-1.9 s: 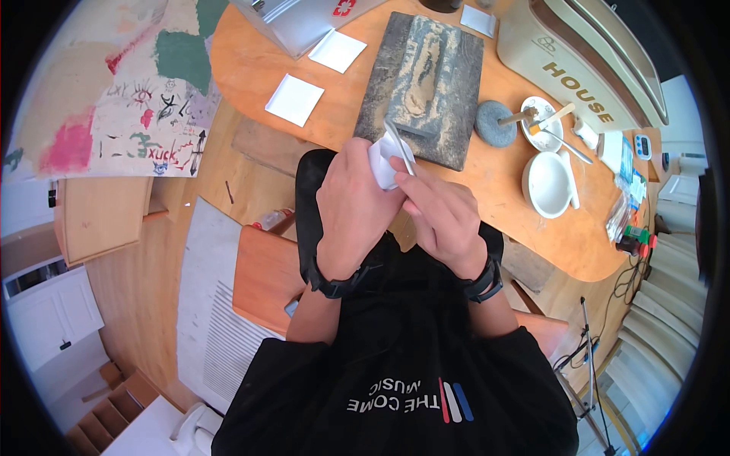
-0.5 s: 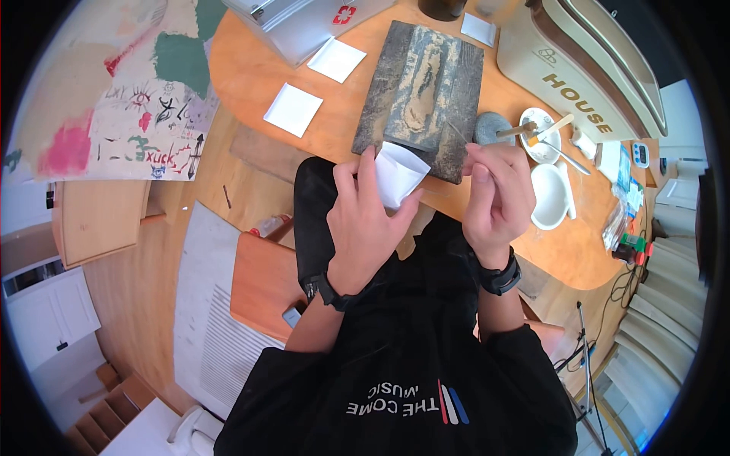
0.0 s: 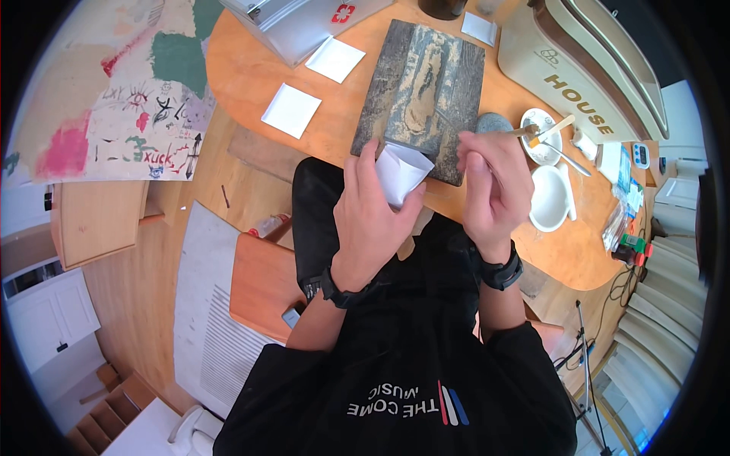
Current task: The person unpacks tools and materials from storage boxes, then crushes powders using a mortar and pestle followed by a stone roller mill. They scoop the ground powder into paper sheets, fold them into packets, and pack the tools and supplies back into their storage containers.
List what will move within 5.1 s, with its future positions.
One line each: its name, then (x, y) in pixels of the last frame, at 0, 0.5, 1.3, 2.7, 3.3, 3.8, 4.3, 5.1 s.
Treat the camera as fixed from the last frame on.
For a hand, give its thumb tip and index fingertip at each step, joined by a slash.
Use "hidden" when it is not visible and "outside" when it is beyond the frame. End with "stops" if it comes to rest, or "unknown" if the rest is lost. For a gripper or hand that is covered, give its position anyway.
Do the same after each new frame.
thin metal spatula: (449, 123) (433, 166) (421, 157) (422, 113) (414, 101) (453, 128) (425, 107) (422, 158)
left hand: (418, 187)/(377, 140) (416, 186)/(382, 152) (413, 185)/(378, 151) (412, 188)/(378, 147) (404, 194)/(370, 151) (408, 193)/(375, 147) (414, 190)/(376, 145) (416, 184)/(380, 142)
right hand: (467, 152)/(463, 136) (465, 176)/(456, 161) (447, 185)/(441, 169) (444, 127)/(434, 112) (446, 101)/(434, 91) (482, 126)/(458, 126) (453, 131)/(448, 117) (443, 186)/(435, 167)

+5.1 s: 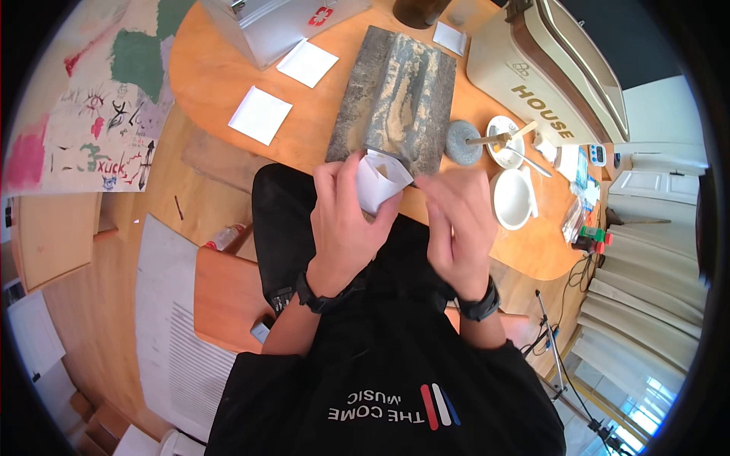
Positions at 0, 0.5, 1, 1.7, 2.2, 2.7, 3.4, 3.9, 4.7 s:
thin metal spatula: (408, 166) (417, 187) (415, 167) (406, 150) (413, 155) (434, 171) (409, 181) (428, 177) (412, 119)
right hand: (427, 193)/(423, 176) (435, 208)/(433, 193) (431, 206)/(429, 191) (427, 166)/(421, 154) (431, 171)/(427, 162) (456, 182)/(439, 171) (436, 204)/(425, 191) (453, 193)/(443, 181) (435, 131)/(426, 114)

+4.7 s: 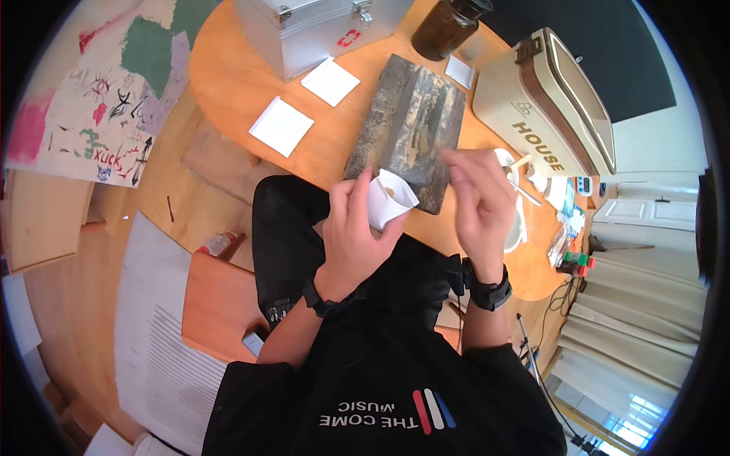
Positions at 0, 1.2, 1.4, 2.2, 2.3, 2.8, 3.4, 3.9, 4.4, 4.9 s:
thin metal spatula: (435, 149) (451, 141) (448, 141) (434, 140) (438, 154) (428, 144) (426, 149) (423, 156) (432, 160) (433, 170)
right hand: (453, 163)/(447, 147) (470, 160)/(462, 149) (459, 136)/(455, 131) (453, 140)/(443, 139) (453, 152)/(445, 151) (446, 164)/(439, 155) (446, 171)/(441, 161) (447, 169)/(435, 160) (452, 173)/(447, 165) (455, 193)/(449, 183)

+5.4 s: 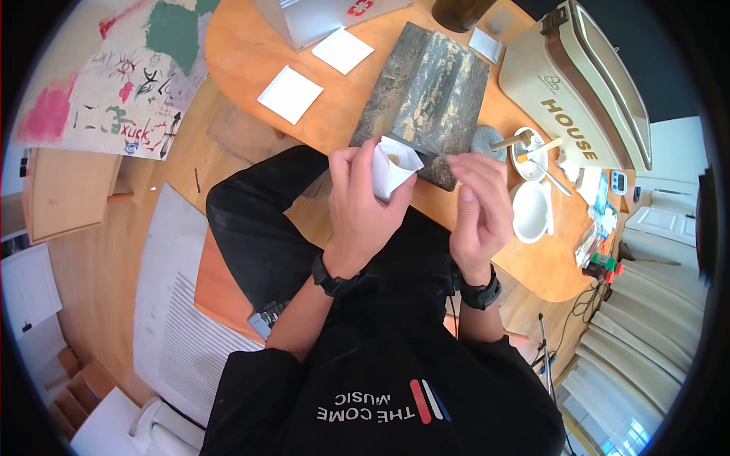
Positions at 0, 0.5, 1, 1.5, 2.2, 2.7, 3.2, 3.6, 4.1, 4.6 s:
white paper packet: (394, 168) (400, 171) (398, 169) (401, 170) (399, 169) (402, 171) (403, 172) (400, 171) (403, 173) (410, 177)
thin metal spatula: (433, 152) (430, 155) (430, 129) (436, 163) (432, 136) (437, 164) (430, 127) (437, 148) (466, 157) hidden
left hand: (408, 179)/(376, 138) (412, 182)/(381, 139) (410, 182)/(380, 138) (411, 181)/(383, 138) (410, 178)/(381, 137) (415, 185)/(386, 141) (413, 183)/(383, 139) (411, 182)/(383, 138) (415, 185)/(386, 141) (425, 189)/(396, 145)
right hand: (461, 176)/(454, 164) (456, 174)/(449, 164) (457, 153)/(451, 136) (463, 181)/(455, 167) (453, 162)/(448, 146) (471, 186)/(465, 176) (460, 146)/(451, 134) (462, 157)/(450, 147) (487, 170)/(478, 155) (485, 188)/(473, 171)

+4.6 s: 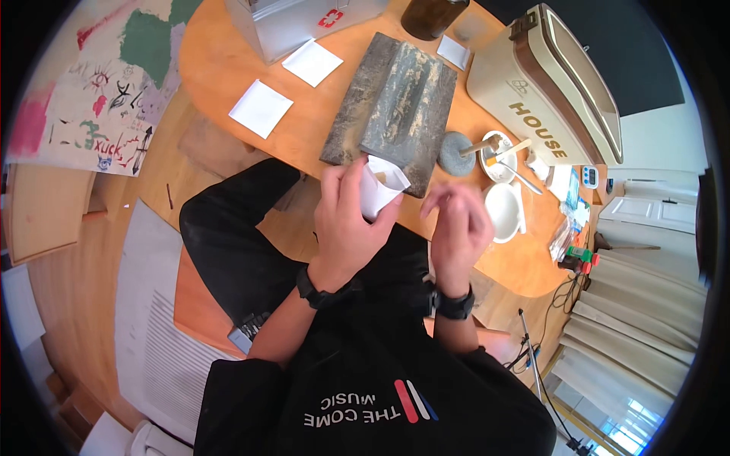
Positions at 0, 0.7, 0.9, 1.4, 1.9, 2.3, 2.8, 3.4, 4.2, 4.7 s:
white paper packet: (381, 187) (378, 186) (377, 187) (372, 184) (373, 185) (374, 185) (376, 182) (373, 185) (373, 184) (323, 189)
thin metal spatula: hidden hidden hidden (453, 79) hidden hidden hidden (402, 183) (387, 121) (437, 159)
left hand: (396, 198)/(366, 157) (391, 196)/(361, 155) (389, 199)/(361, 158) (385, 195)/(354, 153) (384, 198)/(355, 154) (386, 196)/(356, 153) (388, 193)/(357, 152) (390, 193)/(358, 153) (386, 196)/(356, 155) (340, 195)/(318, 165)
right hand: (455, 194)/(443, 178) (440, 103)/(430, 93) (445, 91)/(435, 79) (468, 101)/(463, 89) (447, 122)/(441, 108) (431, 133)/(419, 124) (434, 165)/(425, 149) (423, 199)/(417, 179) (417, 144)/(409, 132) (446, 188)/(444, 171)

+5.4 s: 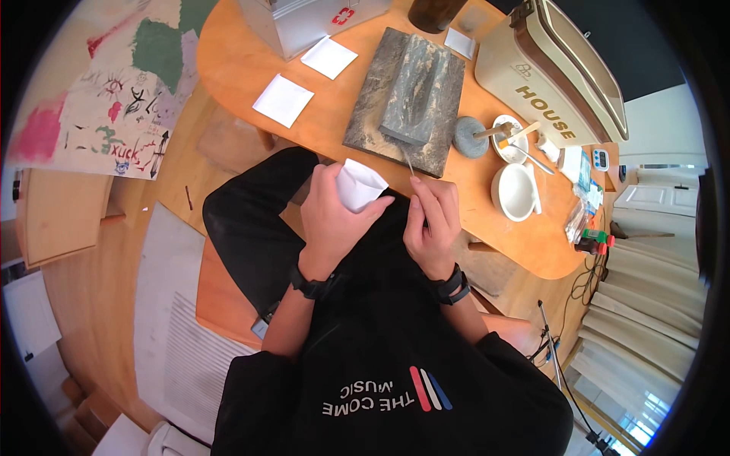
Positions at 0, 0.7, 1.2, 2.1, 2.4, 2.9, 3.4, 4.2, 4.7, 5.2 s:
white paper packet: (359, 186) (367, 177) (333, 186) (348, 229) (337, 228) (332, 218) (275, 90) (312, 60) (338, 61) (431, 110)
thin metal spatula: (409, 165) (386, 174) (449, 119) (439, 132) (439, 132) (439, 132) (439, 132) (439, 132) (439, 132) hidden
white paper packet: (283, 100) (283, 100) (283, 100) (283, 100) (283, 100) (283, 100) (283, 100) (324, 61) (347, 66) (425, 112)
white paper packet: (328, 57) (328, 57) (328, 57) (328, 57) (328, 57) (328, 57) (328, 57) (328, 57) (348, 73) (421, 127)
left hand: (382, 197)/(345, 169) (383, 182)/(360, 162) (349, 186)/(324, 172) (321, 209)/(328, 205) (324, 213)/(327, 205) (318, 196)/(320, 189) (250, 89)/(247, 83) (300, 60)/(295, 65) (317, 56)/(312, 50) (413, 68)/(414, 52)
right hand: (417, 194)/(416, 177) (397, 196)/(395, 179) (439, 149)/(447, 130) (360, 205)/(353, 200) (351, 214)/(343, 209) (346, 207)/(337, 200) (291, 111)/(297, 88) (314, 151)/(332, 94) (430, 227)/(445, 197) (405, 114)/(393, 97)

